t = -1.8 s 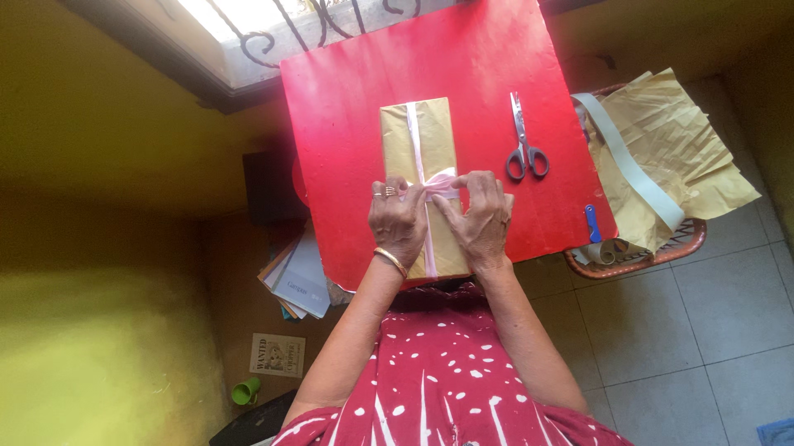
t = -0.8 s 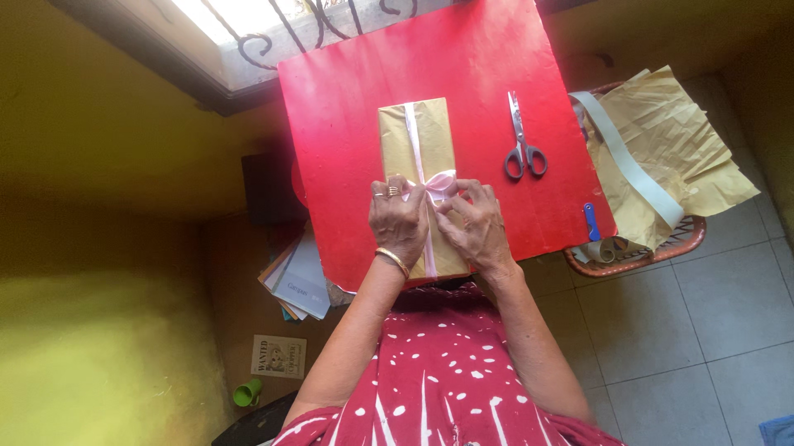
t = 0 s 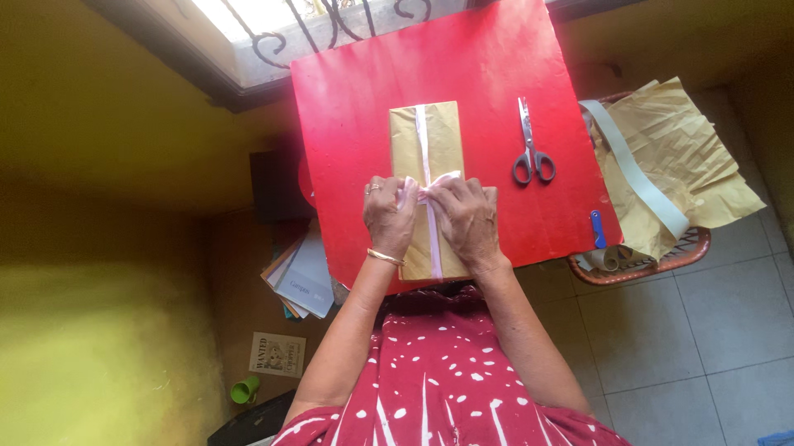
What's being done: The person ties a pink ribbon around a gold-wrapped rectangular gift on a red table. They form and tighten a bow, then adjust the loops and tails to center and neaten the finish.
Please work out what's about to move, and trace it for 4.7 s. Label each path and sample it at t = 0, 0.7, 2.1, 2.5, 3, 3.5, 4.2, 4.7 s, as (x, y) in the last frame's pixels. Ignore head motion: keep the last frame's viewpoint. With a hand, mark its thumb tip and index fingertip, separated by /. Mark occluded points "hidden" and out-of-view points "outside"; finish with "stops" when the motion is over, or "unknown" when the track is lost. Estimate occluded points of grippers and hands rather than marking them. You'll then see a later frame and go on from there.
left hand: (414, 182)/(405, 190) (412, 177)/(405, 180) (401, 213)/(405, 206) (404, 209)/(394, 191) (420, 184)/(402, 181) (427, 189)/(413, 193) (423, 190)/(416, 184) (417, 187)/(410, 188)
right hand: (427, 202)/(428, 192) (465, 181)/(466, 174) (426, 193)/(431, 188) (468, 167)/(463, 167) (452, 213)/(469, 212) (432, 184)/(450, 189) (437, 180)/(448, 187) (447, 185)/(450, 188)

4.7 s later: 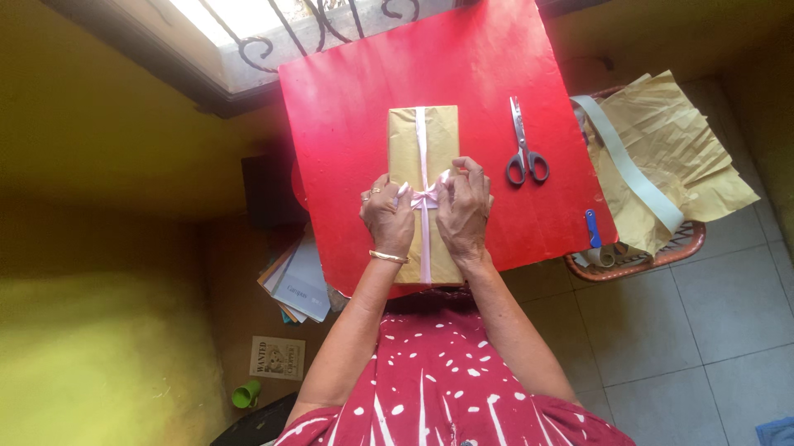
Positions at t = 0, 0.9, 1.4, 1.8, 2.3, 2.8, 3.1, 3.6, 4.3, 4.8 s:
gold-wrapped gift box: (426, 195) (431, 188) (431, 188) (438, 186) (431, 157) (419, 130) (412, 142) (408, 145) stops
pink ribbon: (424, 195) (431, 185) (435, 185) (434, 186) (431, 155) (418, 127) (409, 140) (404, 142) stops
left hand: (410, 189)/(403, 190) (431, 211)/(431, 194) (428, 211)/(435, 184) (413, 214)/(419, 195) (416, 197)/(415, 179) (409, 183)/(407, 177) (414, 181)/(410, 183) (409, 178)/(407, 182) (406, 180)/(406, 188) (407, 177)/(407, 195)
right hand: (439, 187)/(442, 190) (441, 214)/(445, 208) (455, 195)/(454, 181) (463, 208)/(464, 195) (453, 181)/(468, 158) (443, 172)/(444, 165) (422, 179)/(426, 172) (422, 180)/(417, 173) (412, 161)/(413, 162) (416, 162)/(418, 164)

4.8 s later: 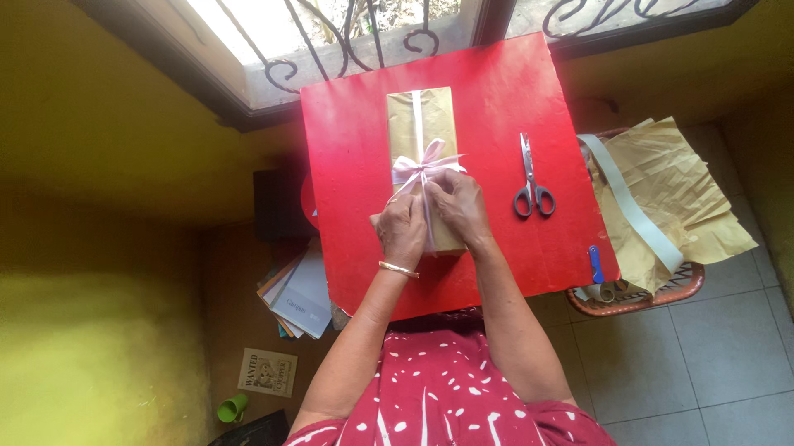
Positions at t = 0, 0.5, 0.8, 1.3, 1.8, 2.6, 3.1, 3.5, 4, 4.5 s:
gold-wrapped gift box: (424, 171) (428, 170) (427, 172) (426, 169) (423, 170) (427, 160) (429, 162) (428, 164) (430, 158) (431, 155)
pink ribbon: (421, 167) (424, 168) (423, 171) (420, 168) (421, 169) (421, 160) (423, 161) (423, 160) (427, 157) (429, 153)
left hand: (419, 198)/(418, 215) (429, 200)/(423, 205) (421, 201)/(419, 207) (415, 201)/(415, 206) (423, 205)/(422, 215) (422, 220)/(416, 223) (422, 220)/(414, 222) (424, 218)/(421, 222) (422, 220)/(425, 219) (431, 224)/(428, 221)
right hand: (429, 183)/(430, 185) (431, 182)/(426, 184) (433, 182)/(431, 187) (428, 198)/(427, 187) (430, 215)/(432, 196) (431, 219)/(427, 196) (431, 224)/(429, 218) (427, 234)/(435, 219) (433, 220)/(441, 223) (440, 216)/(440, 216)

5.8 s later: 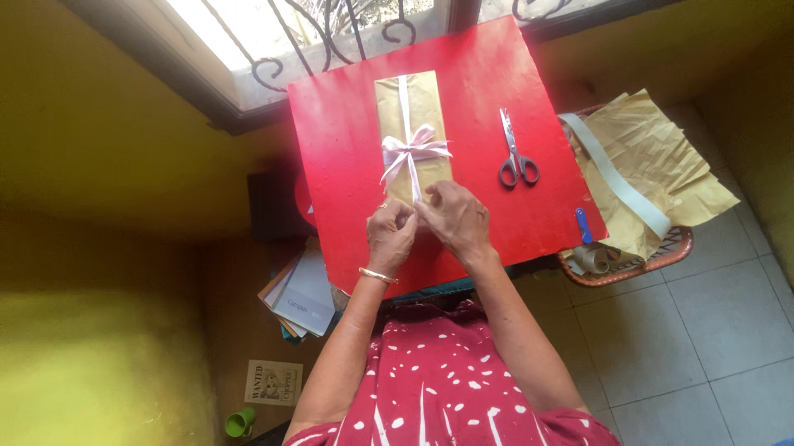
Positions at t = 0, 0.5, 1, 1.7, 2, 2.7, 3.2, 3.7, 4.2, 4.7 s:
gold-wrapped gift box: (414, 152) (415, 158) (416, 172) (420, 177) (419, 179) (414, 171) (420, 176) (423, 173) (423, 181) (411, 185)
pink ribbon: (408, 150) (409, 156) (416, 167) (412, 175) (412, 177) (409, 171) (413, 172) (412, 168) (417, 180) (407, 176)
left hand: (417, 213)/(410, 217) (419, 222)/(414, 228) (415, 197)/(412, 203) (412, 196)/(411, 199) (412, 199)/(406, 206) (411, 206)/(382, 182) (407, 208)/(382, 178) (431, 207)/(384, 177) (417, 241)/(389, 178) (376, 219)/(353, 199)
right hand: (422, 202)/(432, 194) (410, 181)/(424, 170) (420, 177)/(422, 180) (415, 209)/(420, 182) (419, 189)/(426, 192) (439, 185)/(445, 172) (442, 185)/(453, 184) (470, 157)/(470, 155) (477, 164)/(477, 157) (448, 177)/(454, 159)

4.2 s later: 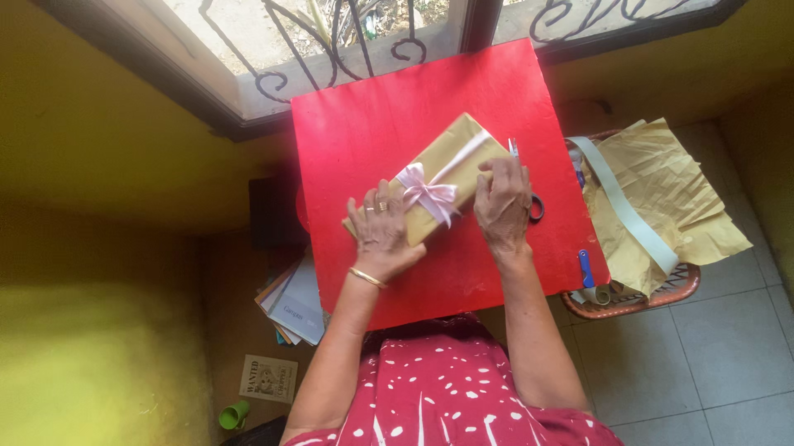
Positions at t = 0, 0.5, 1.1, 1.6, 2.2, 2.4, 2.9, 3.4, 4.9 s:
left hand: (420, 249)/(395, 185) (380, 226)/(359, 205) (388, 213)/(385, 192) (402, 211)/(390, 167) (410, 215)/(399, 173) (415, 213)/(402, 175) (406, 216)/(391, 179) (431, 225)/(417, 228) (427, 214)/(419, 225)
right hand: (483, 175)/(484, 169) (454, 187)/(461, 169) (433, 215)/(456, 212) (414, 175)/(428, 160) (428, 168)/(431, 169) (418, 179)/(424, 169) (442, 192)/(429, 164) (437, 220)/(439, 217) (424, 193)/(436, 190)

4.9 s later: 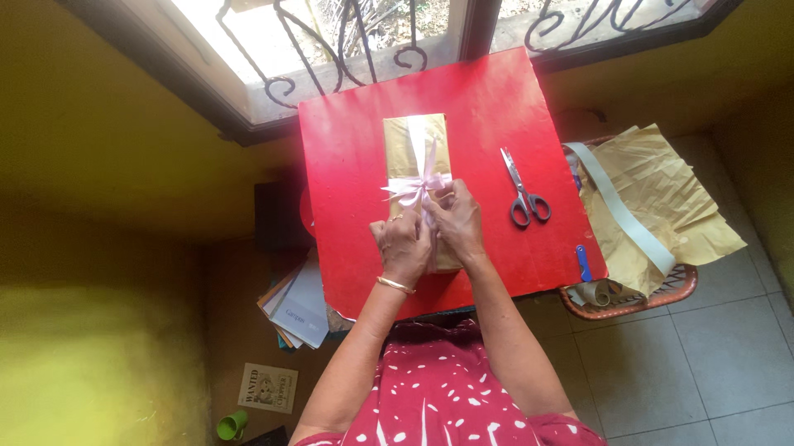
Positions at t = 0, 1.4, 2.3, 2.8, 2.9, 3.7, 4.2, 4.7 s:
left hand: (429, 219)/(422, 229) (424, 221)/(415, 221) (417, 216)/(407, 188) (395, 214)/(397, 211) (393, 213)/(395, 210) (401, 238)/(395, 225) (405, 255)/(401, 253) (404, 256)/(402, 248)
right hand: (426, 198)/(438, 195) (429, 213)/(441, 209) (436, 208)/(443, 199) (440, 202)/(444, 205) (443, 202)/(444, 204) (419, 237)/(437, 239) (422, 230)/(425, 229) (424, 228)/(423, 220)

